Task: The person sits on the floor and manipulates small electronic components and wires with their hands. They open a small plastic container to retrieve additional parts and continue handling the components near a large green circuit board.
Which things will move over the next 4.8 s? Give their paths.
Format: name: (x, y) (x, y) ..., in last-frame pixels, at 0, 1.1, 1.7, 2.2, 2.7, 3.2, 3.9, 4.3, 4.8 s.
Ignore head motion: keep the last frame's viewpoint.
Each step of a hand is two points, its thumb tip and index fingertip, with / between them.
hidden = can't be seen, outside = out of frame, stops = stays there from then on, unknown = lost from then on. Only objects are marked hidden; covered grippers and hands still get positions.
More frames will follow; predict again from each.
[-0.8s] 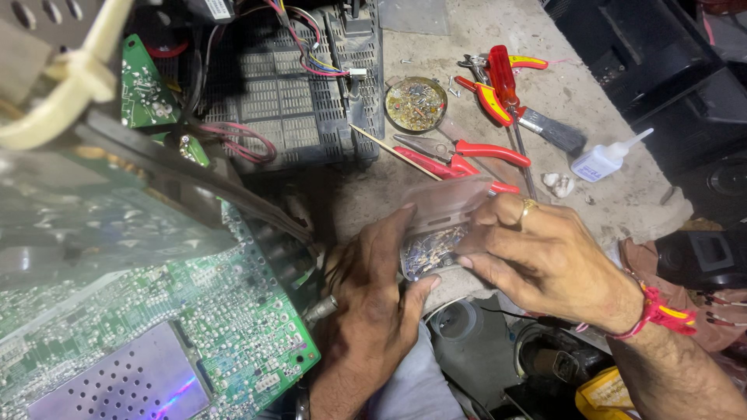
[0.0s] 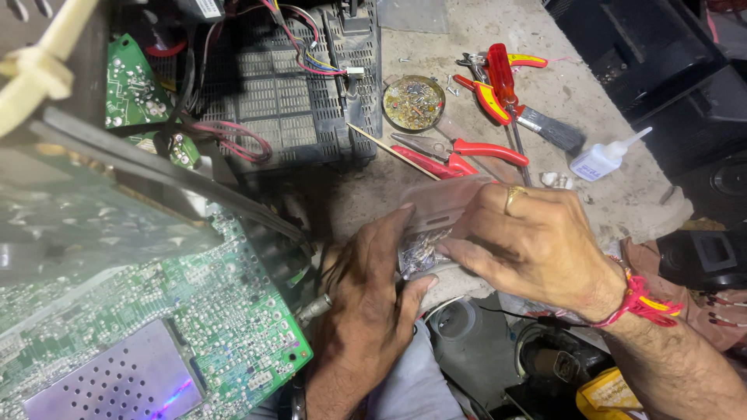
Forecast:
left hand: (431, 284)/(403, 209) (425, 288)/(399, 206) (434, 281)/(393, 204) (432, 280)/(380, 199) (432, 279)/(357, 188) (425, 278)/(419, 234) (385, 284)/(412, 231) (410, 289)/(405, 239) (422, 271)/(415, 233)
right hand: (449, 250)/(473, 238) (425, 276)/(443, 254) (451, 272)/(456, 261) (458, 279)/(461, 266) (504, 191)/(507, 128) (466, 278)/(441, 216) (472, 270)/(459, 213) (468, 273)/(442, 215) (472, 251)/(449, 207)

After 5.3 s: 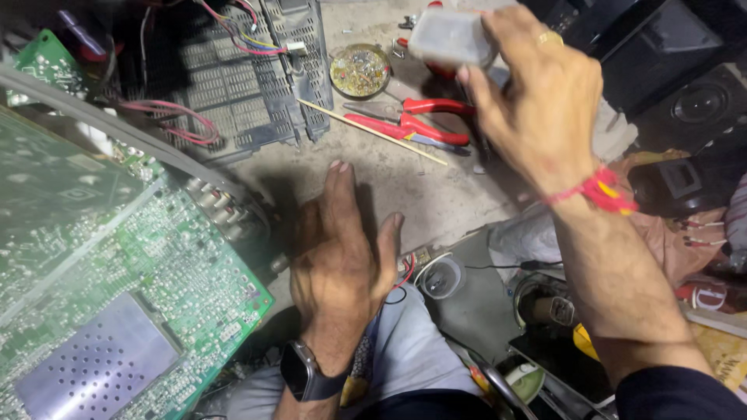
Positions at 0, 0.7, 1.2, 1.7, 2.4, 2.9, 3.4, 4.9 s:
small clear plastic container: (453, 37) (422, 36) stops
tiny electronic component: hidden hidden hidden (390, 215) (377, 228) (385, 220) (384, 225) (371, 226)
left hand: (394, 222)/(342, 167) (372, 214)/(358, 189) (382, 213)/(369, 195) (387, 225)/(377, 208) (356, 243)/(362, 236) (367, 242)/(370, 226) (370, 237)/(369, 233) (349, 244)/(348, 238)
right hand: (469, 82)/(491, 36) (483, 125)/(481, 121) (430, 176)/(430, 167) (396, 208)/(399, 203) (393, 225)/(389, 218) (401, 217)/(393, 211) (400, 217)/(396, 218) (392, 226)/(389, 211)

